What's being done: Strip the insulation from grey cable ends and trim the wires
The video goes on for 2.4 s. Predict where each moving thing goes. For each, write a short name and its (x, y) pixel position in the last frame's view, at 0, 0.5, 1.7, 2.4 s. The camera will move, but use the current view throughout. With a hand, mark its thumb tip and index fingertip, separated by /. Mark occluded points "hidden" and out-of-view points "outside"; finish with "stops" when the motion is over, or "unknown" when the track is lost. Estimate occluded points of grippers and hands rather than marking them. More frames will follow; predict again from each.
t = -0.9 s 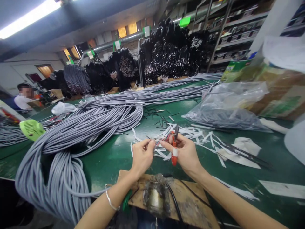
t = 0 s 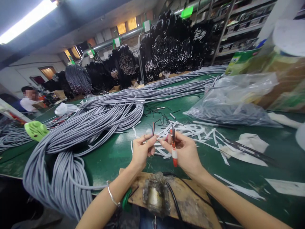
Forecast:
red-handled scissors: (174, 147) (174, 148) (169, 159) (175, 157)
grey cable with exposed coloured wires: (152, 137) (155, 139) (149, 147) outside
left hand: (158, 136)/(158, 139) (158, 135)/(157, 139) (153, 147)/(154, 154) outside
right hand: (158, 141)/(172, 146) (158, 142)/(168, 146) (163, 150)/(169, 156) (167, 147)/(174, 151)

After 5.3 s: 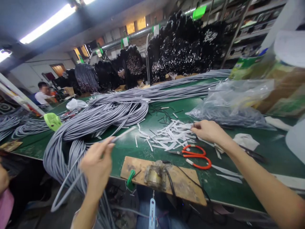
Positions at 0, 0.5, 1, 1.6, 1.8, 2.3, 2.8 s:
grey cable: (113, 140) (171, 131) (168, 135) (165, 133) (166, 134) (163, 132) (166, 133)
short black sleeve tube: hidden (199, 125) (184, 131) hidden hidden hidden hidden
left hand: (111, 146)/(111, 141) (168, 132)/(169, 141) (167, 136)/(172, 139) (163, 133)/(168, 130) (164, 134)/(169, 131) (161, 132)/(165, 132) (164, 134)/(166, 132)
right hand: (193, 128)/(191, 133) (183, 121)/(178, 127) (169, 128)/(173, 138) (169, 132)/(172, 143) (169, 132)/(172, 143) (169, 135)/(170, 142) (170, 134)/(170, 140)

